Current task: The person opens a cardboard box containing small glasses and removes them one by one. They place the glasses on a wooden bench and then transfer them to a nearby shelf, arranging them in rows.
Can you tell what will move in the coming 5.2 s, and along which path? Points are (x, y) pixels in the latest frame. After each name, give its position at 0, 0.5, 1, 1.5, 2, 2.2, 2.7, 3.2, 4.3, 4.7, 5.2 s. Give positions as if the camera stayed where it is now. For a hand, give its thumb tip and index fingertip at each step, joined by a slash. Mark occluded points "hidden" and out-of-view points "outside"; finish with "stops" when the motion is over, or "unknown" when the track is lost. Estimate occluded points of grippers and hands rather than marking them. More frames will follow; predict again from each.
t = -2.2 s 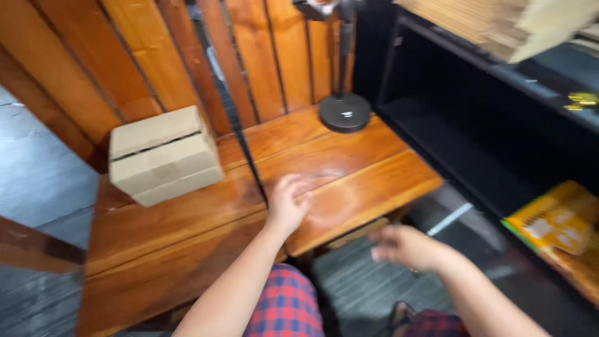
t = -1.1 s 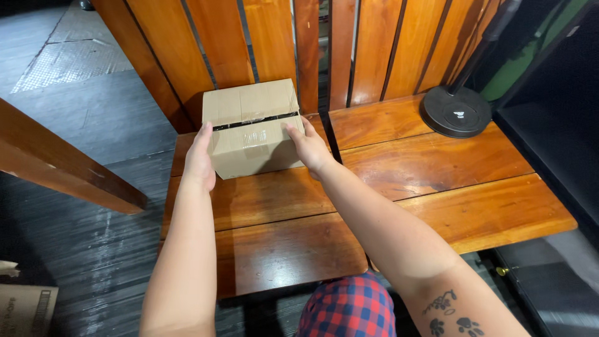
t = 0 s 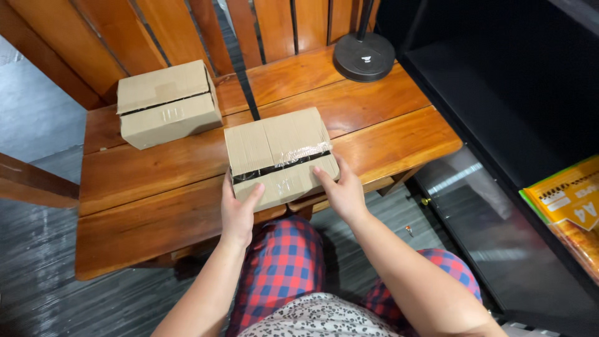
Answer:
left hand: (267, 181)/(231, 164) (273, 177)/(238, 165) (239, 134)/(210, 122) (253, 119)/(229, 106) (241, 169)/(226, 161) (257, 207)/(237, 187) (242, 198)/(238, 181) (245, 216)/(246, 219) (282, 245)/(273, 241) (319, 176)/(313, 160) (321, 177)/(312, 161)
right hand: (312, 169)/(327, 152) (316, 166)/(330, 150) (316, 166)/(332, 150) (315, 166)/(332, 150) (325, 172)/(339, 155) (327, 172)/(339, 156) (345, 152)/(337, 152) (349, 176)/(350, 180) (348, 184)/(353, 181) (329, 180)/(335, 153) (326, 181)/(328, 152)

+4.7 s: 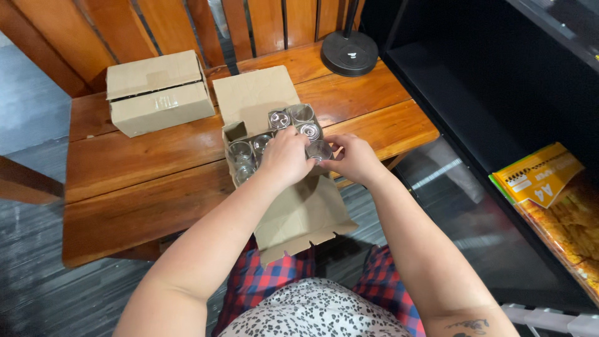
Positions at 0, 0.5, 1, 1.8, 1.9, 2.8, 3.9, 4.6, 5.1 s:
small clear glass: (319, 151) (318, 151) (322, 144) (390, 82) (391, 79) (388, 70) stops
left hand: (312, 162)/(307, 148) (315, 164)/(305, 149) (322, 153)/(313, 133) (385, 81)/(379, 76) (386, 81)/(382, 74) (378, 81)/(373, 71) (301, 143)/(300, 133) stops
right hand: (322, 166)/(327, 141) (319, 167)/(321, 141) (326, 156)/(327, 124) (384, 92)/(404, 65) (385, 89)/(405, 66) (378, 84)/(400, 68) (316, 149)/(320, 129) (310, 151)/(315, 129) (308, 150)/(315, 128)

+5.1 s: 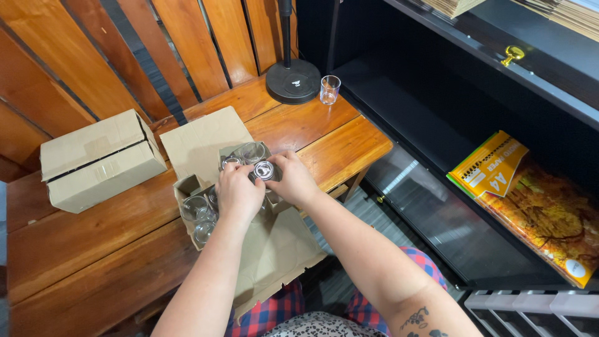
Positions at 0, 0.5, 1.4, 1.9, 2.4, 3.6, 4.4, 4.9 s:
small clear glass: (264, 170) (272, 155) (332, 122) (346, 115) (344, 102) (341, 99) (339, 104) (339, 104)
left hand: (258, 181)/(252, 169) (257, 161)/(259, 147) (329, 111)/(317, 122) (354, 122)/(337, 108) (341, 111)/(333, 102) (338, 112)/(326, 105) (241, 167)/(235, 157) (238, 203)/(238, 198)
right hand: (264, 186)/(267, 162) (268, 166)/(277, 141) (326, 139)/(344, 115) (336, 131)/(352, 112) (337, 112)/(347, 100) (335, 113)/(350, 97) (296, 166)/(300, 153) (256, 219)/(255, 194)

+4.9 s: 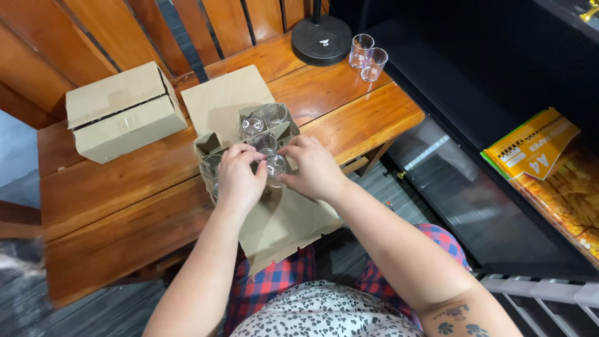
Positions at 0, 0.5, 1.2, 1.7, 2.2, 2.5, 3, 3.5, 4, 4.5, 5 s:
small clear glass: (275, 167) (276, 167) (281, 153) (326, 123) (352, 107) (376, 106) (387, 89) (390, 83) stops
left hand: (263, 164)/(263, 159) (263, 162)/(262, 158) (267, 145)/(270, 136) (323, 111)/(324, 127) (374, 117)/(344, 95) (386, 121)/(363, 94) (399, 105)/(381, 92) (392, 100)/(379, 90) (395, 96)/(382, 89) (396, 97)/(381, 88) (392, 101)/(378, 89)
right hand: (281, 180)/(282, 155) (278, 185)/(280, 156) (278, 168)/(285, 138) (322, 139)/(344, 104) (356, 134)/(371, 105) (372, 121)/(386, 101) (383, 100)/(398, 85) (383, 92)/(397, 78) (385, 89)/(399, 80) (381, 94)/(397, 81) (377, 100)/(402, 80)

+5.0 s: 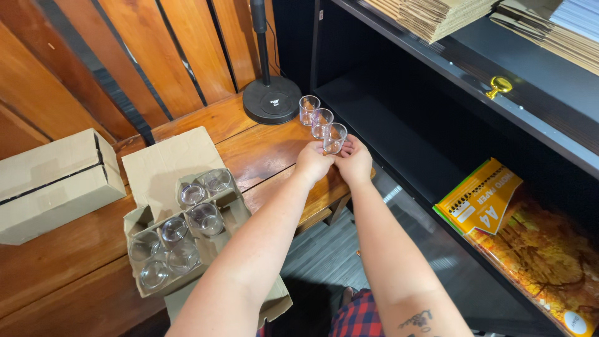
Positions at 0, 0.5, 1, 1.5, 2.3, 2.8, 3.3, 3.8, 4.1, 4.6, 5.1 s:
small clear glass: (207, 218) (207, 218) (207, 218) (202, 218) (204, 217) (203, 216) (263, 178) (343, 161) (346, 155) stops
left hand: (339, 157)/(326, 144) (319, 188)/(315, 175) (201, 229)/(193, 212) (199, 237)/(187, 214) (201, 235)/(187, 214) (201, 234)/(188, 208) (265, 198)/(250, 167) (345, 174)/(340, 158) (351, 169)/(345, 157) stops
right hand: (325, 156)/(348, 136) (329, 166)/(334, 155) (242, 216)/(245, 203) (212, 240)/(206, 211) (208, 239)/(211, 207) (202, 236)/(212, 203) (261, 198)/(274, 166) (339, 172)/(351, 151) (339, 166)/(355, 148) (340, 162)/(358, 145) (341, 163)/(360, 146)

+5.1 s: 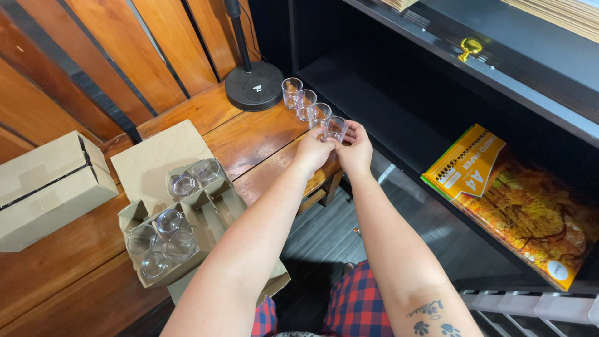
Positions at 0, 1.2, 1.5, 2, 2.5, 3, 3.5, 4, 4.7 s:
small clear glass: (181, 246) (181, 246) (181, 246) (178, 243) (180, 242) (178, 234) (196, 188) (263, 126) (281, 112)
left hand: (337, 141)/(329, 130) (183, 188)/(177, 175) (158, 226)/(154, 218) (166, 264)/(162, 240) (174, 263)/(166, 238) (177, 254)/(163, 231) (193, 209)/(175, 179) (262, 141)/(254, 118) (285, 120)/(273, 109)
right hand: (327, 138)/(344, 120) (252, 170)/(254, 160) (207, 203)/(205, 195) (182, 258)/(182, 231) (187, 255)/(181, 228) (189, 248)/(176, 220) (194, 210)/(191, 165) (254, 141)/(272, 117) (277, 120)/(290, 106)

